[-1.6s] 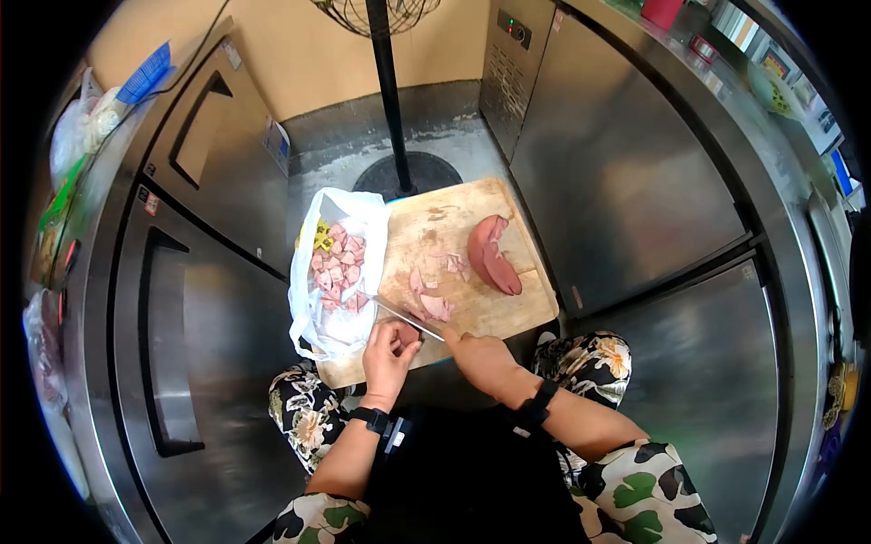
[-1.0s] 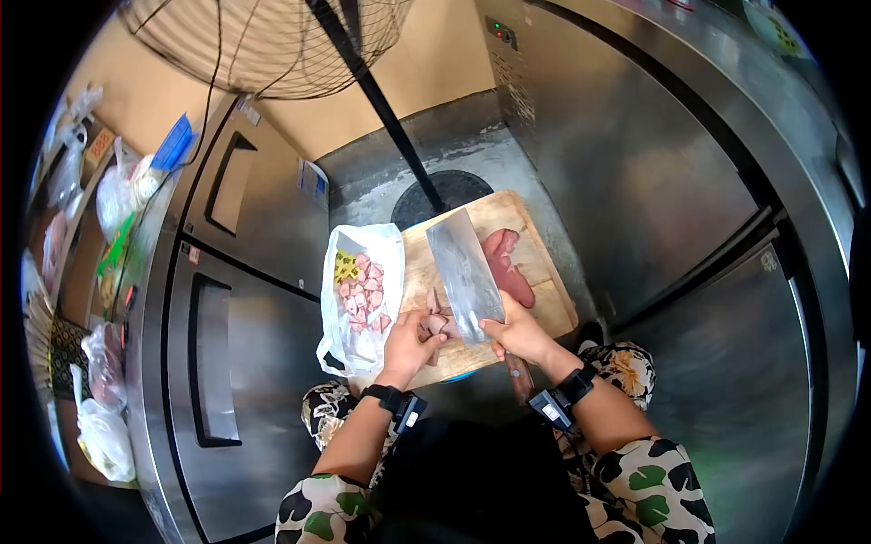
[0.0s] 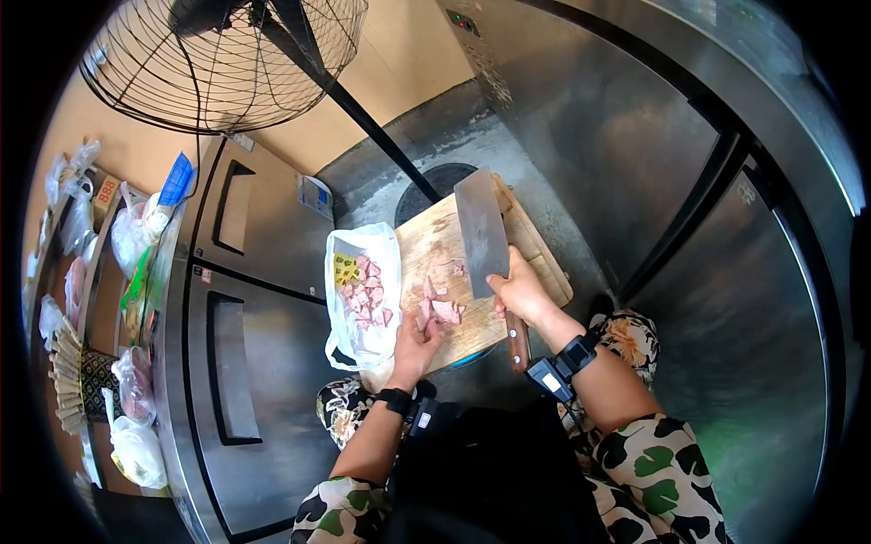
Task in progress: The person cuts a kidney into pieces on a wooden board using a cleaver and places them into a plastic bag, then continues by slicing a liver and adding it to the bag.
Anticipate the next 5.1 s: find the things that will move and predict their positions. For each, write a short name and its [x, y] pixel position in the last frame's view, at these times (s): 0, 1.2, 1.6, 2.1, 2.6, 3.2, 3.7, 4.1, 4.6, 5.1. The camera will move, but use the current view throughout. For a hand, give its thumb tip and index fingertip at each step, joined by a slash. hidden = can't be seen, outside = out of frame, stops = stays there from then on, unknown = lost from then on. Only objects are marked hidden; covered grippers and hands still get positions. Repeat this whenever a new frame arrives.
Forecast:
steel cleaver with wooden handle: [483, 245] [509, 236] [449, 283] [442, 335] [438, 344] [435, 351] [428, 338] [437, 296] [444, 292] [441, 315]
rounded reddish kidney chunk: [423, 317] [417, 300] [402, 268] stops
left hand: [439, 329]/[418, 311] [420, 297]/[406, 290] [426, 339]/[422, 326] [429, 350]/[416, 338] [426, 350]/[417, 341] [426, 350]/[419, 343] [427, 353]/[419, 344] [416, 336]/[408, 326] [376, 316]/[370, 303] [431, 351]/[417, 346]
right hand: [490, 279]/[494, 257] [508, 275]/[515, 252] [472, 319]/[470, 294] [482, 359]/[479, 343] [487, 368]/[479, 354] [478, 375]/[473, 364] [459, 349]/[455, 342] [464, 322]/[459, 305] [468, 320]/[465, 304] [470, 344]/[467, 322]

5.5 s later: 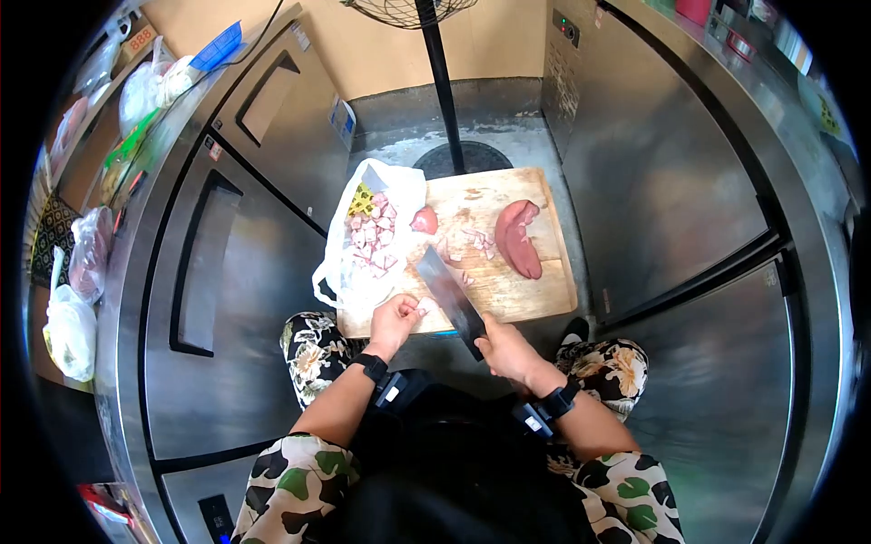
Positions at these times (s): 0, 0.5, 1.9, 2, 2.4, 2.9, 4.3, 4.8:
steel cleaver with wooden handle: [453, 303] [445, 327] [434, 327] [435, 327] [429, 317] [463, 297] [514, 253] [460, 296]
pale pink kidney slice: [423, 307] [414, 308] [415, 308] [416, 308] [417, 307] [416, 289] hidden hidden
broad pale pink kidney slice: [454, 279] [454, 279] [454, 279] [454, 279] [454, 279] hidden [444, 288] [420, 307]
left hand: [424, 311]/[415, 308] [422, 310]/[415, 313] [423, 312]/[415, 309] [422, 312]/[415, 311] [426, 315]/[418, 312] [422, 297]/[419, 281] [441, 294]/[438, 281] [411, 311]/[410, 304]
right hand: [477, 342]/[482, 328] [466, 370]/[475, 356] [464, 377]/[465, 367] [465, 378]/[465, 366] [458, 362]/[457, 347] [478, 335]/[479, 309] [517, 293]/[521, 271] [484, 335]/[485, 318]

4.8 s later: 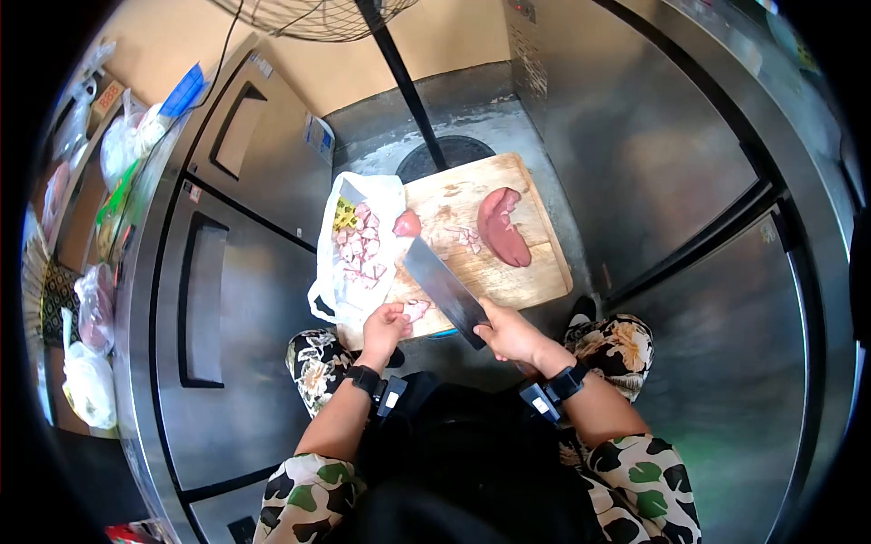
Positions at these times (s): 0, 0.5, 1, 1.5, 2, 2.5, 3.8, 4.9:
steel cleaver with wooden handle: [448, 295] [439, 325] [427, 328] [429, 332] [411, 312] [415, 322] [426, 313] [499, 231]
left hand: [407, 316]/[405, 309] [413, 316]/[407, 306] [413, 316]/[410, 308] [413, 318]/[408, 308] [415, 320]/[412, 308] [401, 323]/[393, 309] [394, 322]/[390, 318] [340, 230]/[344, 231]
right hand: [477, 331]/[476, 313] [471, 362]/[475, 346] [466, 367]/[462, 356] [468, 371]/[465, 363] [451, 353]/[447, 341] [463, 359]/[454, 343] [464, 348]/[461, 325] [502, 269]/[506, 250]

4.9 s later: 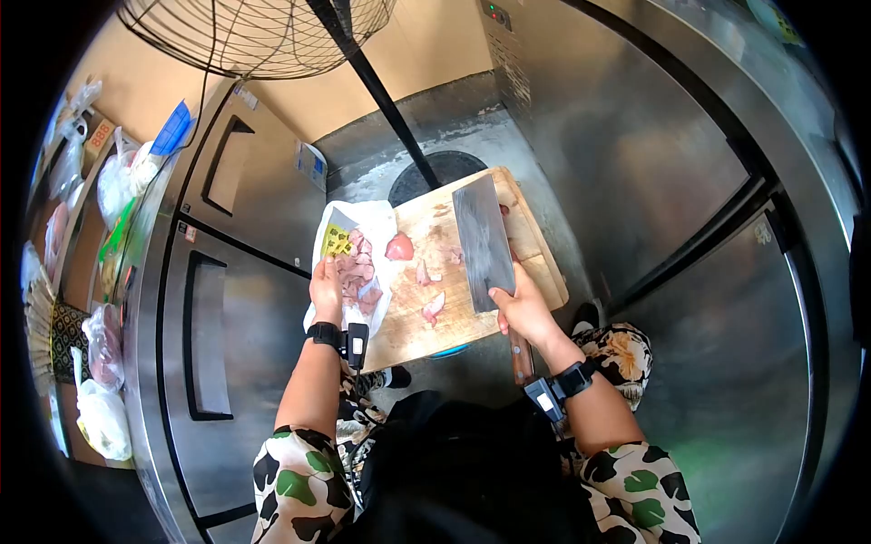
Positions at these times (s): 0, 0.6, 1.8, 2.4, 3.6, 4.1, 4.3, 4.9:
steel cleaver with wooden handle: [486, 252] [461, 299] [426, 312] [434, 344] [446, 342] [435, 351] stops
tapered pale pink kidney piece: [433, 309] [431, 313] [425, 331] [419, 334] [415, 337] stops
left hand: [333, 260]/[338, 260] [435, 325]/[426, 312] [430, 340]/[419, 330] [420, 335]/[411, 333] [418, 345]/[409, 338] stops
right hand: [491, 289]/[495, 269] [494, 335]/[490, 314] [465, 350]/[462, 333] [471, 379]/[473, 365] [475, 381]/[482, 367] [468, 389]/[473, 376] stops

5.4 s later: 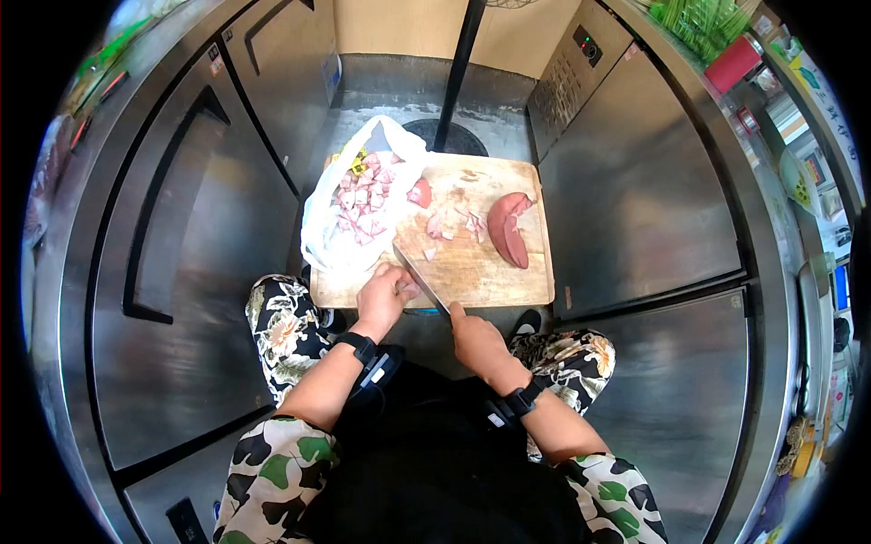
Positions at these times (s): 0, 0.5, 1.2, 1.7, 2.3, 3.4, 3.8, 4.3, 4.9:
steel cleaver with wooden handle: [423, 286] [477, 257] [504, 220] [522, 221] [467, 270] [444, 292] [440, 289] [431, 285] [420, 275]
tapered pale pink kidney piece: [408, 288] [399, 266] hidden hidden hidden hidden hidden hidden hidden
narrow pink kidney slice: [435, 226] [435, 226] [435, 226] [435, 226] [380, 256] [408, 278] [401, 277] stops
left hand: [414, 293]/[407, 284] [400, 265]/[401, 260] [406, 229]/[407, 227] [442, 235]/[433, 225] [378, 254]/[382, 245] [407, 276]/[405, 270] [407, 277]/[401, 269] [408, 278]/[400, 274] [401, 273]/[399, 266]
right hand: [462, 332]/[458, 317] [489, 304]/[488, 280] [510, 269]/[513, 250] [520, 265]/[525, 247] [489, 309]/[483, 290] [468, 333]/[474, 318] [471, 331]/[476, 317] [468, 329]/[471, 317] [457, 319]/[454, 302]

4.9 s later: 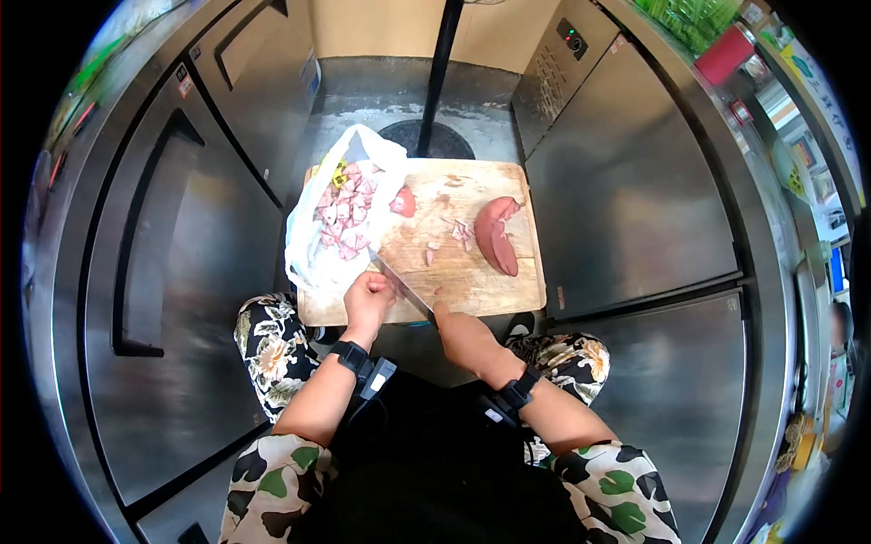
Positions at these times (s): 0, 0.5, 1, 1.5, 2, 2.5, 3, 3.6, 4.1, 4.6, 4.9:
steel cleaver with wooden handle: [407, 290] [398, 287] [444, 288] [477, 246] [495, 230] [456, 276] [472, 254] [456, 271] [448, 279] [462, 278] [463, 293]
small pink kidney sliver: [429, 256] [429, 256] [432, 256] [435, 257] [436, 265] [409, 284] [409, 284] [405, 280] [403, 284] [407, 293] [411, 294]
left hand: [388, 286]/[386, 280] [386, 285]/[386, 281] [384, 289]/[387, 285] [433, 268]/[426, 259] [441, 269]/[442, 269] [578, 391]/[566, 389] [617, 478]/[619, 477] [409, 289]/[394, 288] [402, 296]/[397, 276] [400, 295]/[414, 285] [408, 309]/[404, 288]
right hand: [447, 332]/[443, 315] [434, 335]/[429, 313] [475, 334]/[482, 315] [490, 289]/[493, 273] [499, 273]/[504, 256] [480, 314]/[471, 293] [493, 295]/[496, 271] [483, 313]/[483, 297] [472, 315]/[474, 292] [477, 324]/[481, 307] [475, 341]/[484, 328]

